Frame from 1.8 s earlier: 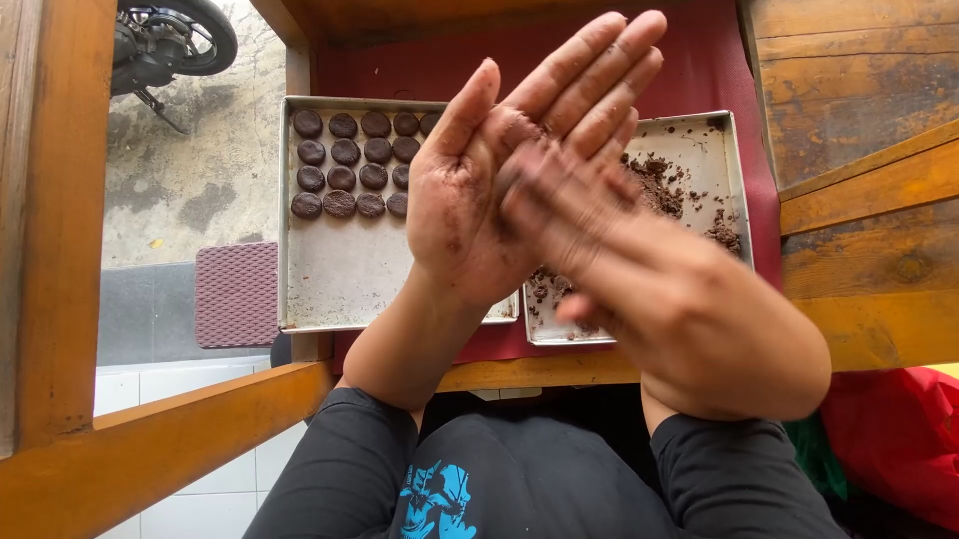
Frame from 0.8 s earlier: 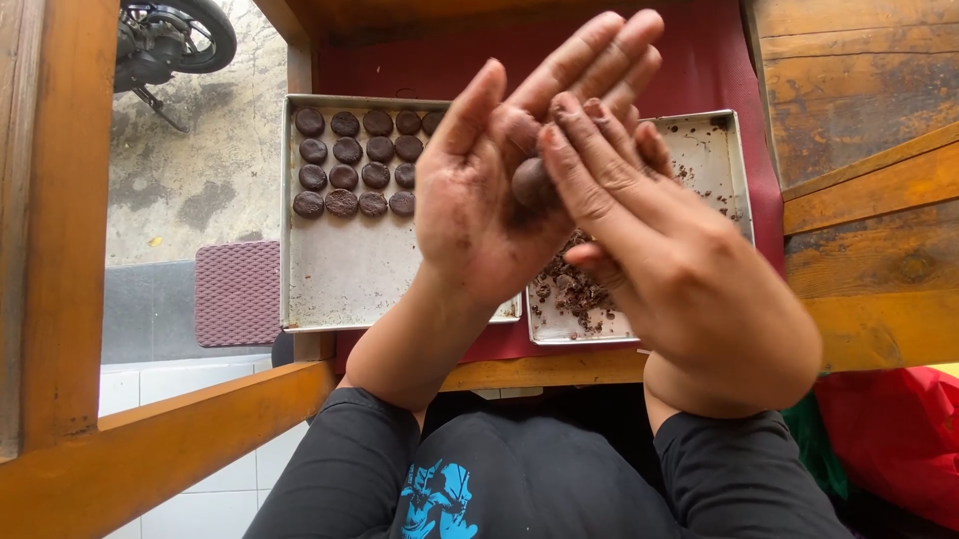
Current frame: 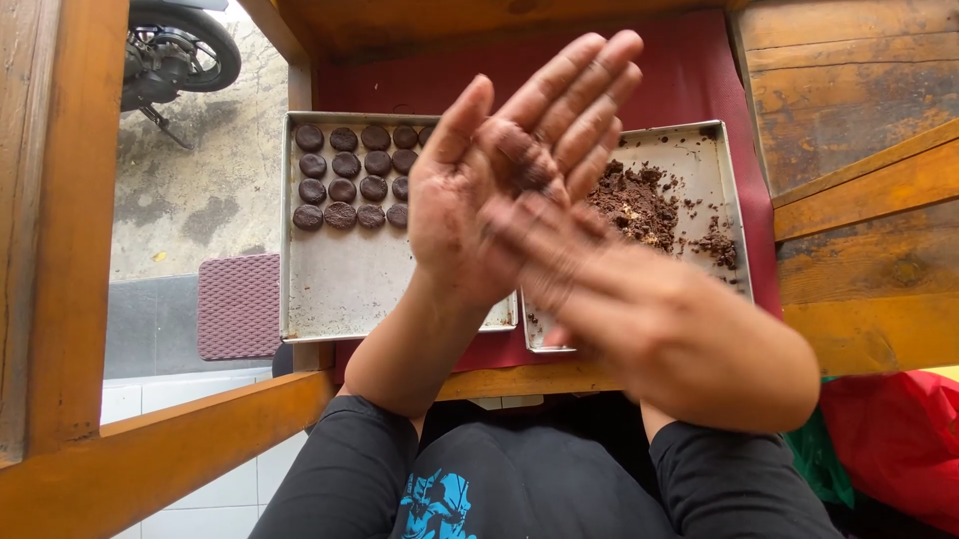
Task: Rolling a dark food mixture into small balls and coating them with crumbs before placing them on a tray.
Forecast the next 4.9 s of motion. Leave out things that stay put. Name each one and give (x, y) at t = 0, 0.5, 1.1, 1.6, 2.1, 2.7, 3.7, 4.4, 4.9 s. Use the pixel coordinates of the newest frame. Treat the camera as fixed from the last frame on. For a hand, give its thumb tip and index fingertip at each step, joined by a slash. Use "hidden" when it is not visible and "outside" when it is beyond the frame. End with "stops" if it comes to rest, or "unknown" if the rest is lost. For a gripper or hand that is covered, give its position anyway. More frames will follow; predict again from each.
dark chocolate dough ball: hidden hidden (528, 178) hidden hidden (552, 148) hidden hidden (514, 196)
left hand: (483, 78)/(597, 38) (513, 98)/(631, 66) (504, 90)/(616, 50) (497, 83)/(608, 44) (520, 102)/(632, 67) (504, 93)/(622, 54) (529, 97)/(644, 68) (539, 104)/(654, 78) (497, 86)/(609, 46)
right hand: (564, 301)/(494, 241) (569, 259)/(506, 186) (561, 242)/(538, 144) (559, 336)/(499, 262) (554, 236)/(527, 151) (581, 220)/(566, 128) (551, 244)/(533, 148) (552, 282)/(524, 189) (553, 320)/(522, 218)

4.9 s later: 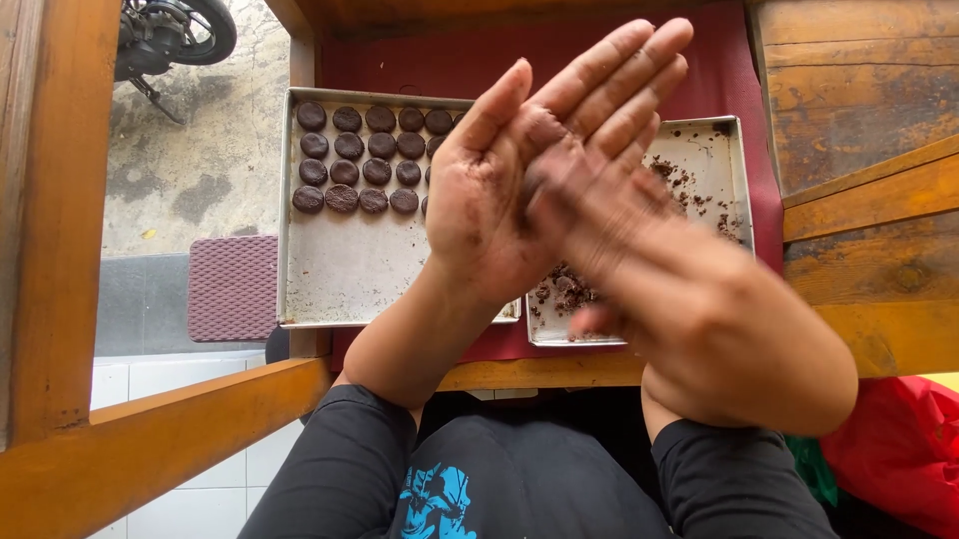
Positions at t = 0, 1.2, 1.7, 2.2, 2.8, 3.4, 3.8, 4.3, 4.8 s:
dark chocolate dough ball: (536, 186) hidden (545, 181) (547, 176) (550, 168) (542, 178) (533, 182) stops
left hand: (525, 65)/(643, 29) (564, 85)/(682, 60) (538, 74)/(655, 31) (560, 81)/(675, 53) (542, 73)/(651, 35) (534, 56)/(647, 19) (529, 59)/(633, 8) (523, 58)/(639, 11) (514, 55)/(635, 7)
right hand: (570, 317)/(547, 209) (532, 351)/(514, 215) (560, 311)/(569, 149) (558, 296)/(517, 220) (584, 239)/(567, 133) (614, 255)/(608, 132) (564, 258)/(523, 178) (581, 250)/(532, 160) (597, 308)/(564, 160)

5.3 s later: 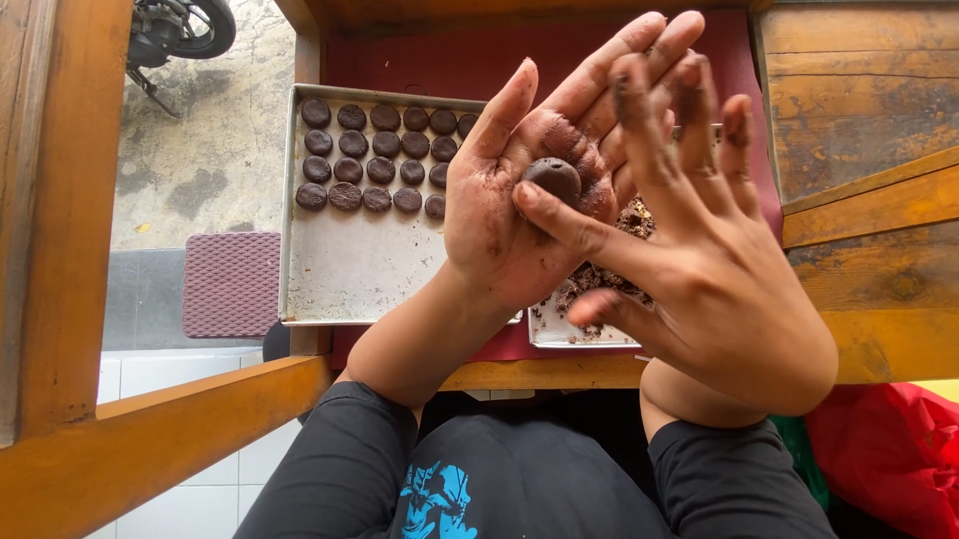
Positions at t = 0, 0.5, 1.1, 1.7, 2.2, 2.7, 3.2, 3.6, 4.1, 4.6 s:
dark chocolate dough ball: (551, 184) (535, 183) (566, 200) (550, 193) (547, 208) (541, 207) (537, 200) (541, 202) (542, 196) (532, 200)
left hand: (530, 62)/(656, 22) (515, 57)/(654, 11) (554, 68)/(676, 29) (539, 66)/(661, 15) (544, 61)/(659, 9) (515, 62)/(653, 0) (509, 53)/outside (521, 65)/(643, 0) (518, 63)/outside (500, 59)/outside
right hand: (564, 324)/(516, 198) (578, 318)/(534, 166) (564, 241)/(559, 137) (553, 266)/(555, 194) (605, 337)/(548, 173) (597, 334)/(545, 168) (577, 333)/(533, 169) (587, 350)/(561, 187) (559, 352)/(508, 214) (588, 358)/(549, 186)

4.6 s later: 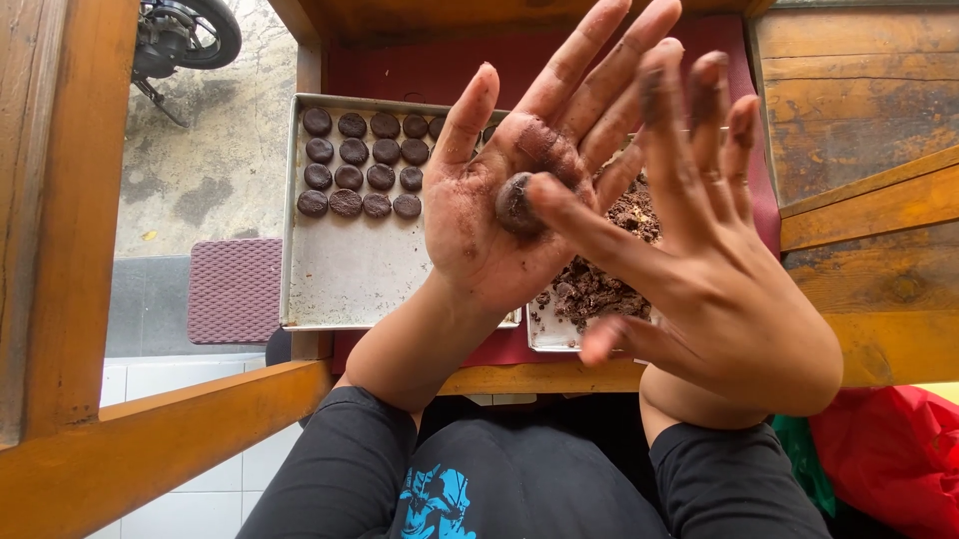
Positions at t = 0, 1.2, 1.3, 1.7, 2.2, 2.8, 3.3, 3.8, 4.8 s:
dark chocolate dough ball: (523, 204) (535, 206) (534, 205) (535, 202) (563, 218) (565, 247) (563, 214) hidden (459, 255)
left hand: (489, 68)/(617, 7) (490, 67)/(618, 2) (490, 68)/(616, 3) (489, 62)/outside (507, 80)/(629, 2) (506, 82)/(610, 5) (517, 76)/(628, 15) (484, 67)/(584, 4) (229, 200)/(262, 58)
right hand: (580, 358)/(539, 190) (547, 334)/(521, 175) (551, 332)/(531, 161) (568, 310)/(574, 124) (538, 268)/(536, 174) (569, 246)/(572, 215) (559, 216)/(541, 152) (562, 235)/(572, 189) (497, 242)/(463, 227)

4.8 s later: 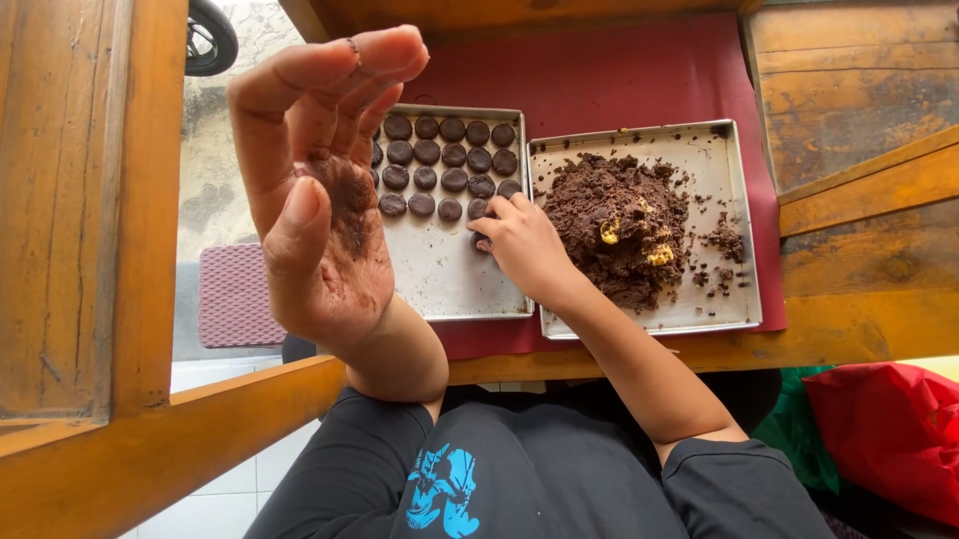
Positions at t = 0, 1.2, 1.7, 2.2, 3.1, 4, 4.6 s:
left hand: (318, 189)/(338, 70) (378, 190)/(403, 72) (382, 185)/(404, 75) (416, 176)/(451, 65) (559, 148)/(606, 76) (548, 147)/(594, 73) (549, 152)/(595, 77)
right hand: (506, 234)/(473, 221) (616, 299)/(677, 240) (631, 295)/(675, 242) (654, 292)/(675, 248) (689, 232)/(693, 218) (710, 254)/(681, 229) (668, 240)/(676, 209)

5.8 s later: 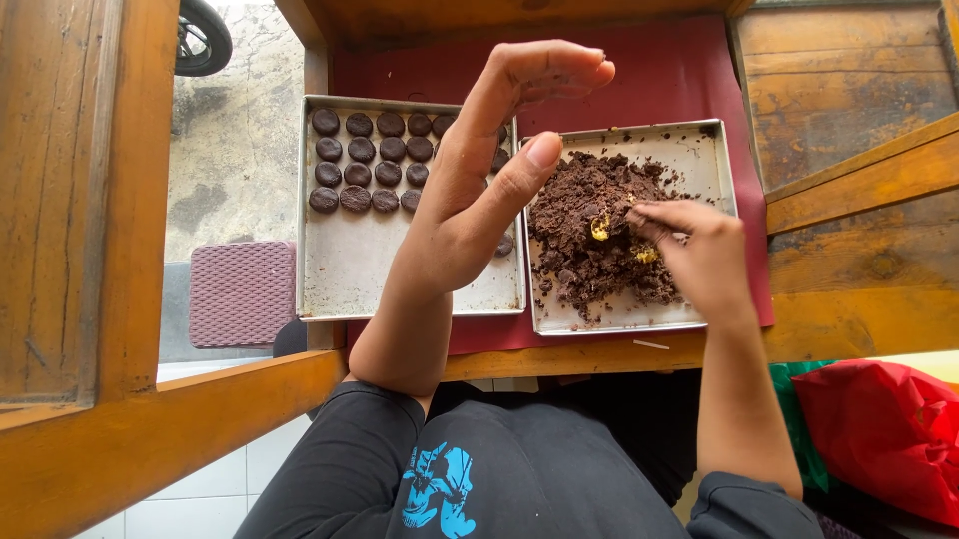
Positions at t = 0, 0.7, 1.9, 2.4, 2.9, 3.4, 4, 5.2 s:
rough lump of chocolate dough: (640, 222) (642, 178) (625, 199) (710, 139) (716, 147) (729, 157) (766, 135) (751, 147)
small pinch of chocolate dough: hidden hidden hidden hidden hidden (688, 153) (657, 195) hidden
left hand: (552, 138)/(594, 69) (640, 109)/(672, 79) (588, 112)/(644, 104) (686, 159)/(706, 114) (696, 168)/(708, 129) (695, 166)/(710, 136) (659, 220)/(675, 196) (672, 174)/(701, 150)
right hand: (637, 230)/(635, 204) (644, 201)/(641, 153) (639, 217)/(622, 174) (716, 154)/(709, 113) (694, 157)/(708, 118) (721, 144)/(713, 134) (767, 111)/(760, 106) (761, 120)/(755, 118)

